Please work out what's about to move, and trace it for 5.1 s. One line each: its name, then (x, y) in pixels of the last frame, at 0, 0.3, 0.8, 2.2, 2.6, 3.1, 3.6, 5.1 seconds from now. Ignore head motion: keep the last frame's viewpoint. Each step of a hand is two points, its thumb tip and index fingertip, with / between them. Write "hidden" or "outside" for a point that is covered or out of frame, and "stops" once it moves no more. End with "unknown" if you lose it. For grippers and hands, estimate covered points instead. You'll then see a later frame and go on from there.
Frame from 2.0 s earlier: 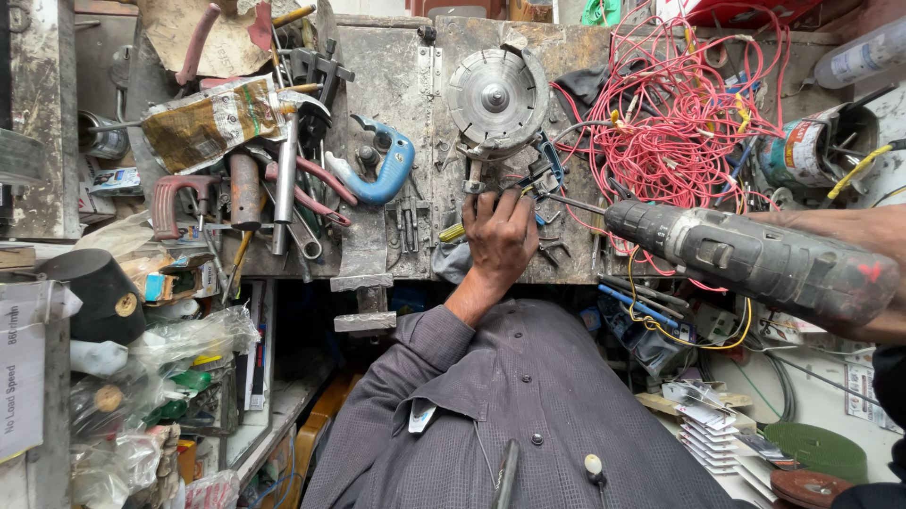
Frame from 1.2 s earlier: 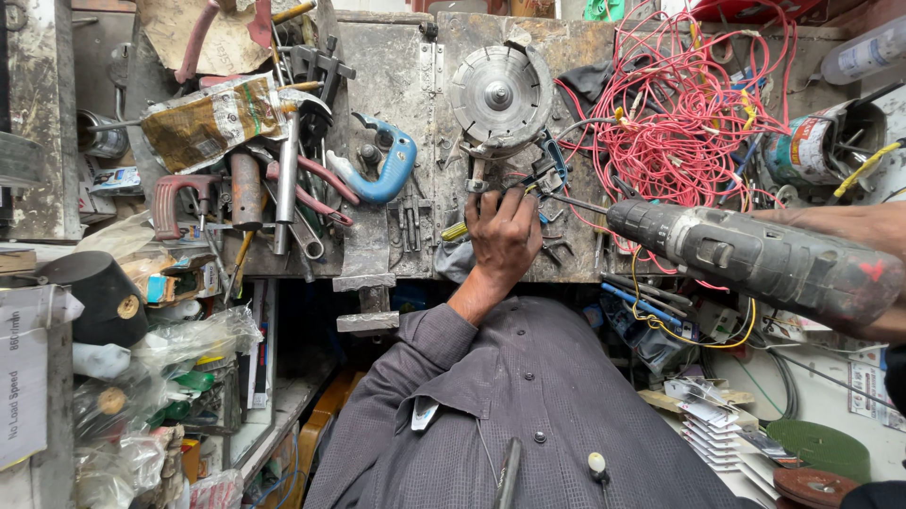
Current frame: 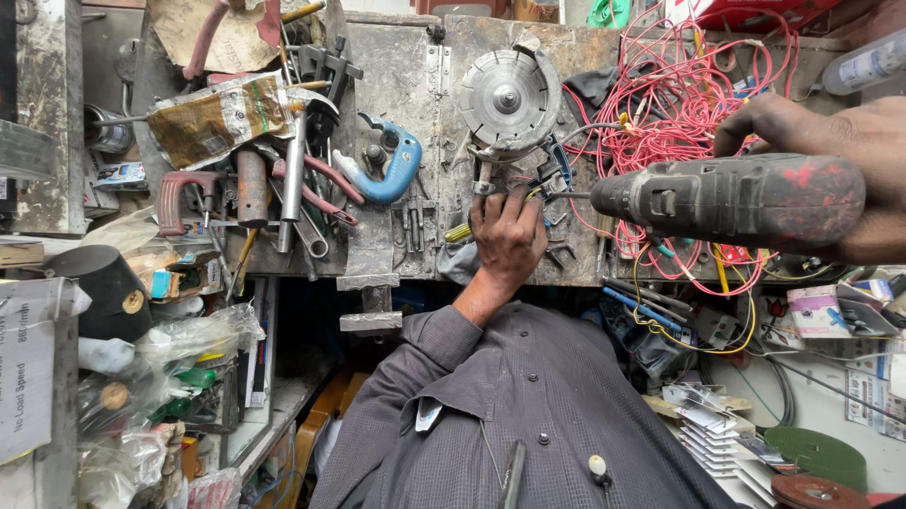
grey cordless drill: (731, 199) (731, 194) (734, 211) (675, 209) stops
left hand: (538, 210)/(534, 202) (539, 210)/(536, 201) (539, 211)/(535, 201) (521, 215)/(511, 204) (520, 212)/(514, 190) (519, 218)/(513, 200) (513, 219)/(512, 197) (512, 223)/(511, 206)
right hand: (763, 245)/(737, 148) (752, 238)/(730, 146) (761, 263)/(703, 154) (611, 215)/(628, 177) (538, 186)/(539, 182) (540, 189)/(540, 179) (525, 192)/(535, 172) (524, 200)/(519, 189)

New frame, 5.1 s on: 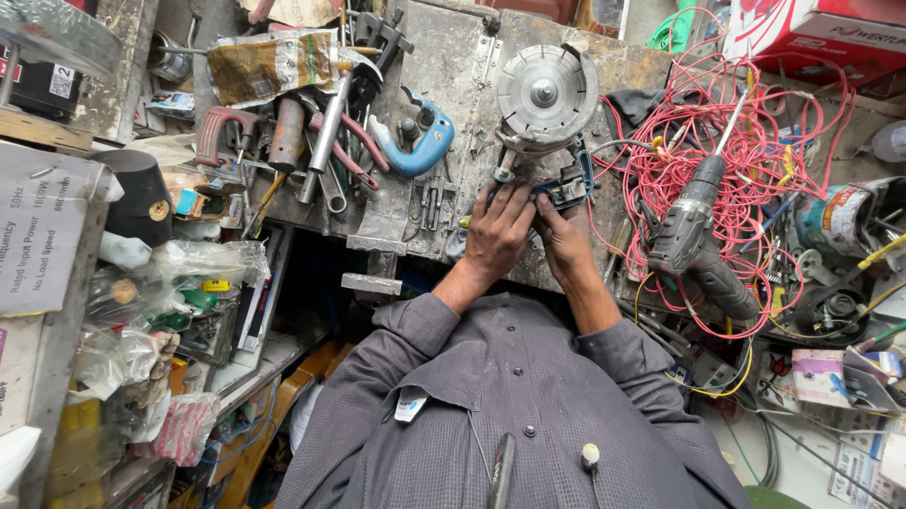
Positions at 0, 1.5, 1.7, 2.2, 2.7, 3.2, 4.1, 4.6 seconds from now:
blue plastic handle cover: (430, 147) (430, 147) (439, 134) (434, 125) (470, 192) (537, 234) (572, 188) (575, 190)
left hand: (526, 218)/(529, 201) (439, 169)/(431, 143) (433, 163)/(431, 133) (430, 148)/(426, 131) (452, 233)/(444, 184) (498, 252)/(521, 215) (536, 213)/(555, 180) (538, 212)/(556, 170)
right hand: (543, 199)/(541, 188) (549, 202)/(554, 184) (558, 196)/(553, 185) (547, 189)/(549, 184) (571, 193)/(561, 189) (576, 197)/(570, 181) (570, 200)/(562, 192) (564, 207)/(559, 194)

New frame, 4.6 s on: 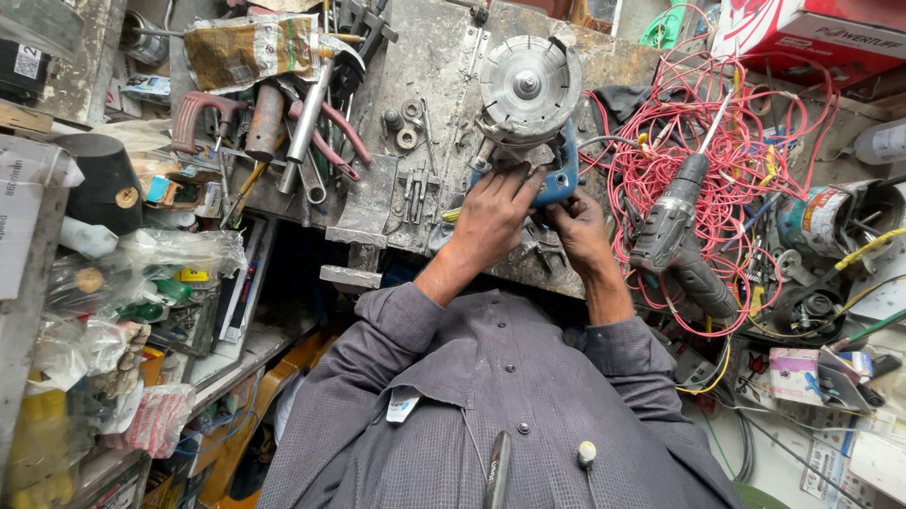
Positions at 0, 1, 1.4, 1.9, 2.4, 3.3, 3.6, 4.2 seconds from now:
blue plastic handle cover: (553, 185) (550, 184) (554, 183) (553, 185) (526, 191) (535, 191) (550, 188) (549, 186)
left hand: (520, 207)/(538, 165) (526, 201)/(543, 155) (526, 197)/(547, 153) (542, 210)/(541, 177) (497, 170)/(484, 169) (492, 207)/(473, 192) (553, 212)/(552, 160) (536, 183)/(541, 166)
right hand: (548, 202)/(543, 189) (568, 156)/(555, 156) (569, 144)/(553, 153) (575, 140)/(558, 149) (541, 180)/(539, 175) (579, 184)/(556, 179) (576, 174)/(561, 177) (573, 174)/(561, 179)

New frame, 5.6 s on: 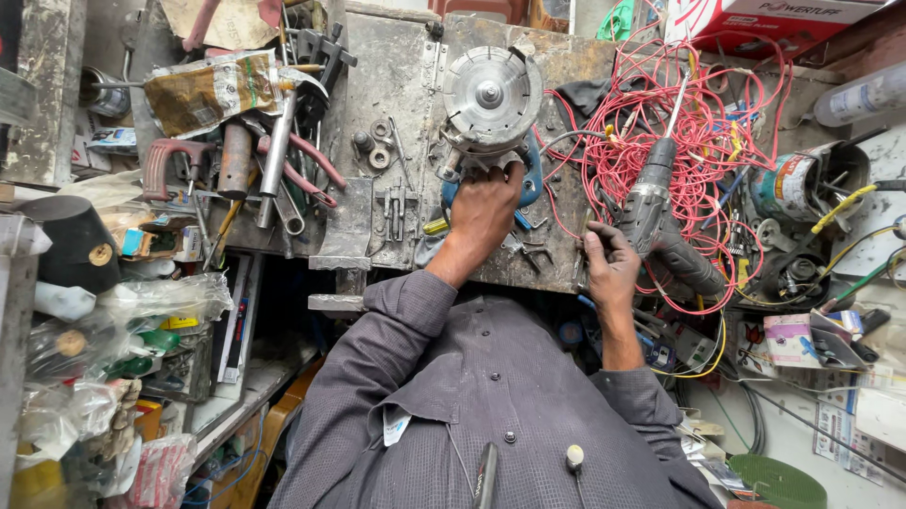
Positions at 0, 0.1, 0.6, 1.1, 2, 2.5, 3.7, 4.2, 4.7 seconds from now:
blue circular cutter saw: (490, 122) (490, 120) (492, 119) (495, 120) (494, 119) (490, 123) (520, 108) (514, 113) (509, 111)
blue plastic handle cover: (524, 189) (524, 189) (525, 188) (525, 189) (524, 189) (517, 191) (489, 185) stops
green-handled long-nose pliers: hidden hidden hidden hidden (591, 211) (553, 198) (481, 200) (482, 207) (500, 202)
left hand: (496, 199)/(512, 166) (497, 198)/(512, 165) (500, 198)/(512, 168) (501, 192)/(512, 170) (493, 192)/(509, 165) (489, 200)/(504, 171) (549, 199)/(555, 178) (552, 196)/(553, 163) (546, 191)/(539, 153)
right hand: (592, 234)/(592, 224) (609, 237)/(620, 226) (605, 222)/(621, 211) (602, 207)/(612, 201) (577, 204)/(571, 192) (536, 220)/(557, 208) (487, 216)/(511, 190) (490, 222)/(510, 201) (507, 219)/(524, 210)

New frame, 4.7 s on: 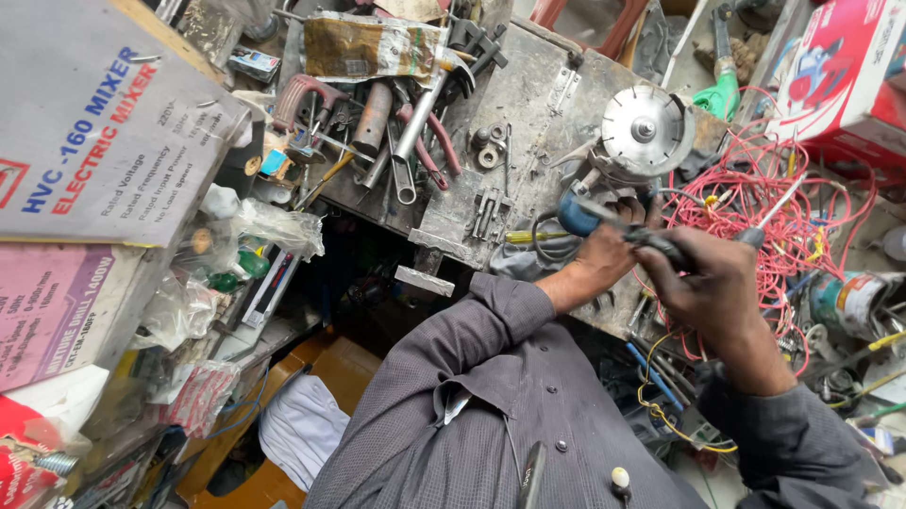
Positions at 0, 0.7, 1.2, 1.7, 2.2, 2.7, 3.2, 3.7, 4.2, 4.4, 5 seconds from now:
blue circular cutter saw: (634, 154) (629, 161) (643, 175) (651, 176) (650, 179) (651, 178) (638, 175) (651, 175) (628, 158) (614, 158) (622, 156)
blue plastic handle cover: (582, 216) (598, 226) (667, 208) (686, 203) (679, 208) (681, 210) (660, 220) (674, 215) (677, 203) (660, 204) (635, 225)
green-handled long-nose pliers: (636, 235) (660, 239) (734, 183) (641, 272) (629, 270) (631, 269) (674, 254) (658, 252) (653, 248) stops
left hand: (642, 237)/(651, 200) (672, 149)/(708, 75) (709, 130)/(728, 73) (700, 130)/(700, 100) (693, 124)/(687, 96) (704, 128)/(697, 98) (693, 141)/(693, 111) (705, 138)/(730, 82) (694, 241)/(682, 185) (672, 235)/(655, 187) (624, 243)/(642, 201)
right hand: (642, 252)/(655, 249) (620, 231)/(637, 240) (709, 171)/(715, 185) (669, 268)/(640, 273) (651, 269)/(622, 278) (650, 272)/(619, 279) (663, 261)/(667, 275) (656, 242)/(663, 239) (661, 241)/(642, 228) (632, 255)/(625, 246) (649, 262)/(647, 254)

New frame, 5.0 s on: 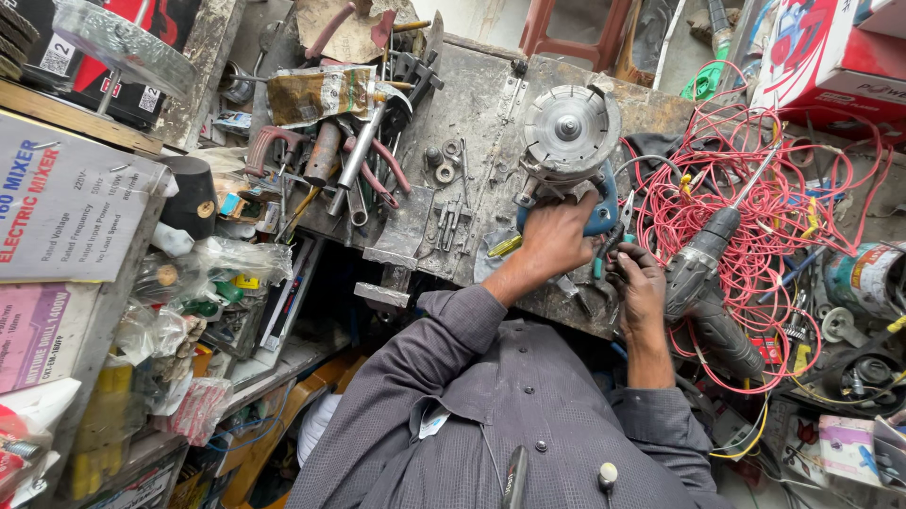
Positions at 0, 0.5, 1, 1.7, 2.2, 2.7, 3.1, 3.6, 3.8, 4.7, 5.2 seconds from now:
blue circular cutter saw: (568, 153) (569, 154) (571, 152) (567, 148) (572, 124) (596, 143) (555, 149) stops
blue plastic handle cover: (593, 219) (586, 222) (556, 221) (550, 215) (557, 127) (552, 193) (550, 207) stops
small dark screw: hidden hidden hidden hidden hidden hidden hidden hidden hidden (516, 196) (546, 252)
left hand: (579, 238)/(591, 194) (566, 239)/(584, 199) (585, 215)/(588, 202) (573, 215)/(577, 208) (564, 154)/(559, 125) (554, 173)/(565, 170) (534, 186)/(559, 175) (511, 190)/(503, 182) (486, 180)/(480, 164) (511, 204)/(512, 195) (544, 252)/(547, 233)
right hand: (622, 255)/(621, 247) (616, 259)/(614, 249) (613, 259)/(612, 251) (624, 262)/(625, 254) (639, 226)/(648, 207) (602, 158)/(655, 94) (542, 164)/(568, 83) (615, 140)/(636, 112) (675, 178)/(687, 169) (581, 257)/(579, 245) (554, 258)/(552, 250)

